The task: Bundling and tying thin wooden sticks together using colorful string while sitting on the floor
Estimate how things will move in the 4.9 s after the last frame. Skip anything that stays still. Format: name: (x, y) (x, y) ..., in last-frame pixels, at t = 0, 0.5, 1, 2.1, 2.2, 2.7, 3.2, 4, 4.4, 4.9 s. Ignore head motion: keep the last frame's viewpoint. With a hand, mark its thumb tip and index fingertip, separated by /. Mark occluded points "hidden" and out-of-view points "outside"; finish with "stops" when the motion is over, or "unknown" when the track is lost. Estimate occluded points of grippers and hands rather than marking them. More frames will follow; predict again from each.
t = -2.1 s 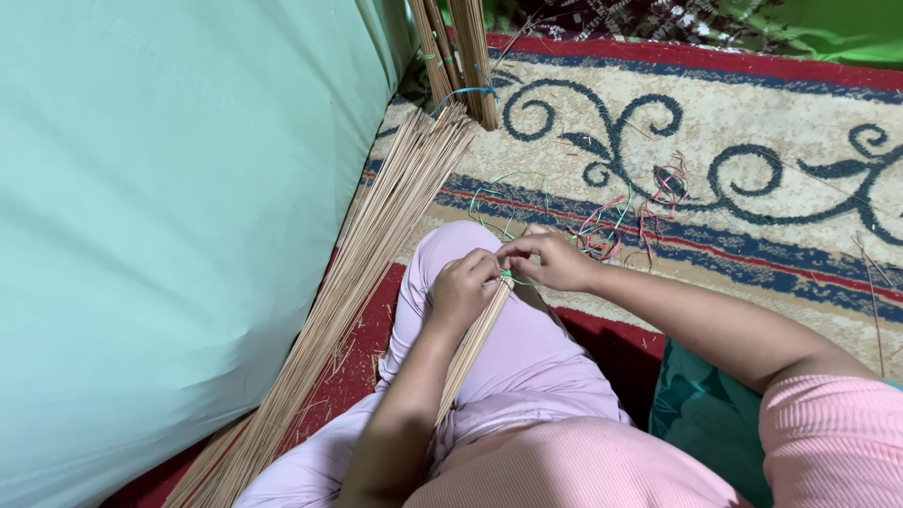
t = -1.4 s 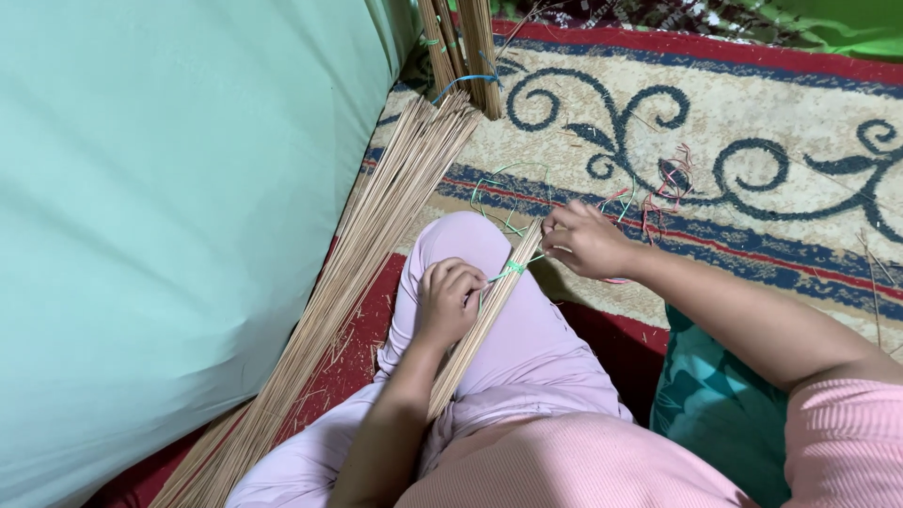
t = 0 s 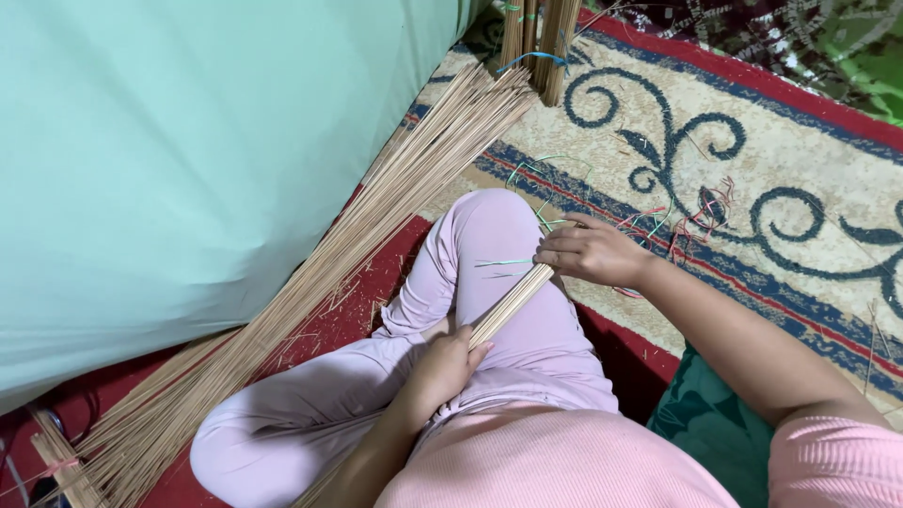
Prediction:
tied bundle of thin wooden sticks: (477, 336) (382, 430) (325, 401) (768, 107) (795, 121) outside outside (549, 102) stops
green string: (533, 260) (610, 256) (632, 217) hidden hidden hidden hidden (570, 80) stops
left hand: (488, 346)/(472, 347) (490, 352)/(478, 346) (383, 373)/(386, 374) (640, 220)/(632, 190) (647, 200)/(646, 173) (597, 105)/(583, 66) (576, 3)/outside (453, 147)/(452, 133) (306, 318)/(300, 309) (296, 352)/(294, 352)
right hand: (551, 275)/(540, 257) (514, 333)/(497, 302) (565, 257)/(570, 262) (673, 110)/(670, 125) (676, 91)/(695, 101) outside outside outside (375, 213)/(365, 205) (392, 239)/(386, 230)

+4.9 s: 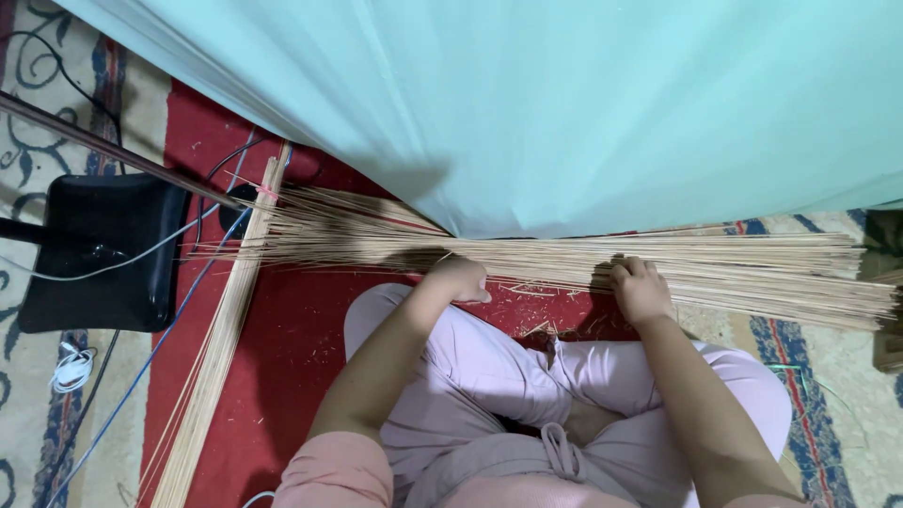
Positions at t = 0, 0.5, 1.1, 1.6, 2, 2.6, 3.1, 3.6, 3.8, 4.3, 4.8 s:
single thin wooden stick: hidden hidden (539, 277) (537, 290) (533, 283) (383, 232) (364, 301) (402, 299) (408, 292) (478, 301) (478, 301)
left hand: (488, 302)/(481, 297) (481, 276)/(475, 265) (521, 278)/(516, 275) (524, 292)/(520, 286) (516, 280)/(512, 278) (309, 212)/(328, 187) (304, 276)/(304, 282) (491, 320)/(493, 311) (492, 309)/(490, 306) (547, 320)/(542, 315) (551, 326)/(548, 318)
right hand: (613, 286)/(615, 274) (615, 286)/(614, 277) (680, 303)/(677, 298) (641, 319)/(638, 314) (690, 318)/(699, 302) (614, 353)/(678, 302) (631, 340)/(640, 328) (634, 339)/(637, 332) (633, 333)/(637, 329) (611, 336)/(604, 328) (623, 347)/(623, 341)

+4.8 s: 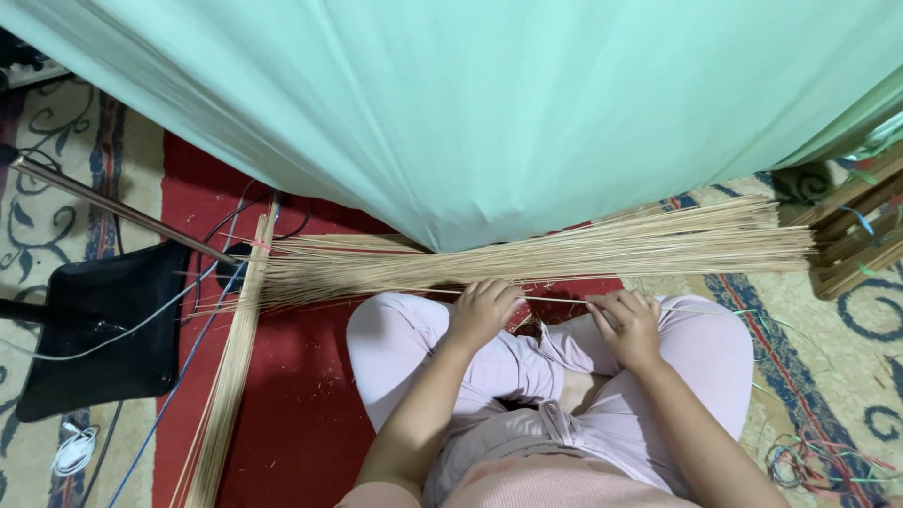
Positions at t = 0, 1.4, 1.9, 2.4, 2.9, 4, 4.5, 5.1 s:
single thin wooden stick: (459, 292) (469, 301) (473, 301) (519, 309) (588, 288) (508, 297) (509, 313) (509, 313)
left hand: (523, 300)/(520, 294) (521, 306)/(508, 307) (525, 310)/(510, 307) (519, 314)/(514, 313) (399, 300)/(395, 306) (471, 295)/(470, 300) (482, 290)/(479, 286) (484, 280)/(485, 283)
right hand: (589, 309)/(588, 302) (589, 312)/(585, 312) (588, 311)/(584, 311) (547, 314)/(544, 309) (722, 298)/(724, 291) (606, 294)/(601, 292) (588, 284)/(585, 276) (582, 278)/(576, 278)

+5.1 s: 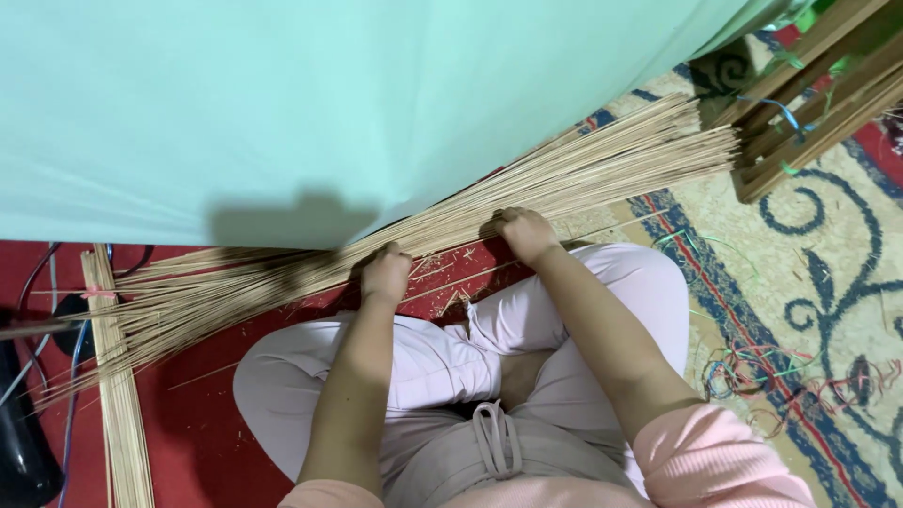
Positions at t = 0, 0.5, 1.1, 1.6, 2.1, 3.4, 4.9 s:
single thin wooden stick: hidden (438, 252) (440, 277) (403, 329) (327, 349) (350, 360) (443, 290)
left hand: (398, 265)/(402, 267) (397, 261)/(397, 261) (377, 289)/(370, 286) (353, 321)/(343, 325) (333, 331)/(319, 337) (352, 341)/(343, 339) (437, 290)/(429, 281)
right hand: (507, 232)/(501, 233) (504, 223)/(506, 226) (535, 247)/(524, 239) (534, 271)/(527, 258) (570, 257)/(572, 251) (602, 265)/(594, 265) (466, 279)/(465, 278)

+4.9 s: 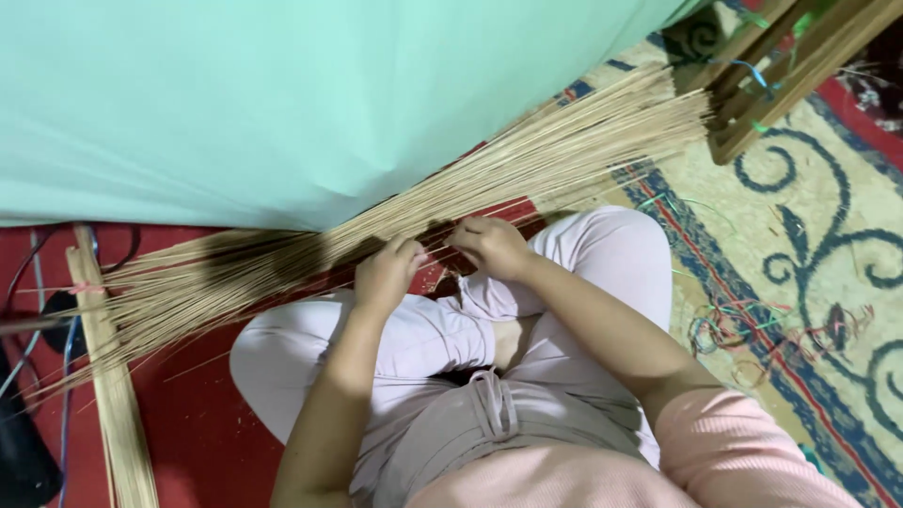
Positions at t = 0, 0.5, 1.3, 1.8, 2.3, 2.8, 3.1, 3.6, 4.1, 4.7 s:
single thin wooden stick: (432, 251) (422, 250) (423, 273) stops
single thin wooden stick: hidden hidden hidden (417, 235) (348, 258) (352, 293) (351, 323) (385, 297) (334, 301) (333, 306)
left hand: (427, 259)/(419, 251) (407, 268)/(403, 263) (395, 249)/(397, 244) (410, 243)/(401, 242) (269, 293)/(263, 294) (348, 303)/(342, 301) (448, 295)/(428, 300) (407, 294)/(387, 289) (394, 278)/(381, 289) (394, 291)/(387, 288)
right hand: (454, 244)/(453, 244) (486, 236)/(484, 233) (493, 228)/(486, 217) (450, 227)/(450, 225) (479, 214)/(478, 211) (492, 243)/(479, 236) (474, 294)/(458, 286) (525, 261)/(518, 253) (517, 249)/(511, 245) (514, 246)/(510, 241)

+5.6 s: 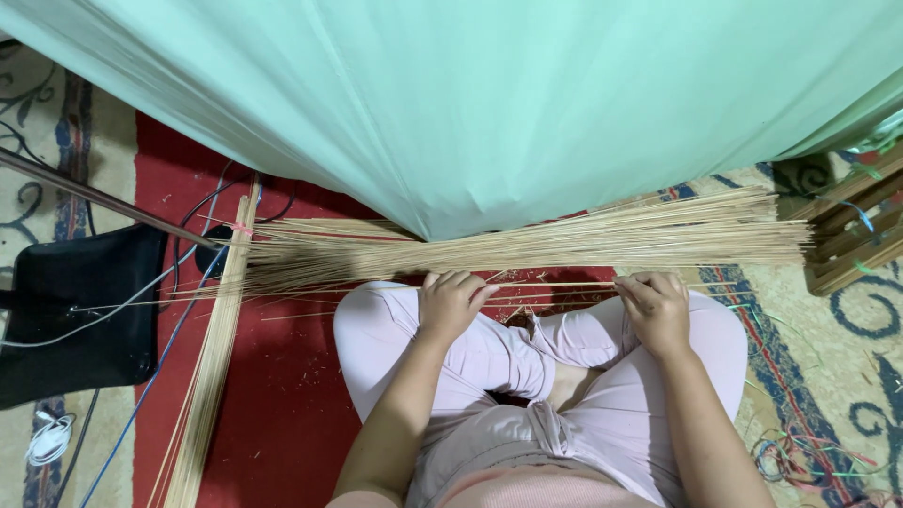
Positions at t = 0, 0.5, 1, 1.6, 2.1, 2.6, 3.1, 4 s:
single thin wooden stick: (437, 286) (438, 286) (441, 287) (446, 289) (465, 284) (483, 273) (491, 278) (477, 292)
left hand: (496, 288)/(482, 288) (498, 289)/(476, 291) (496, 290)/(472, 298) (482, 294)/(469, 301) (443, 291)/(450, 292) (469, 278)/(467, 277) (476, 286)/(470, 283) (455, 290)/(454, 291)
right hand: (619, 287)/(618, 281) (616, 288)/(614, 281) (612, 290)/(612, 284) (612, 290)/(612, 284) (670, 288)/(672, 279) (616, 283)/(609, 278) (588, 278)/(583, 274) (633, 290)/(629, 282)

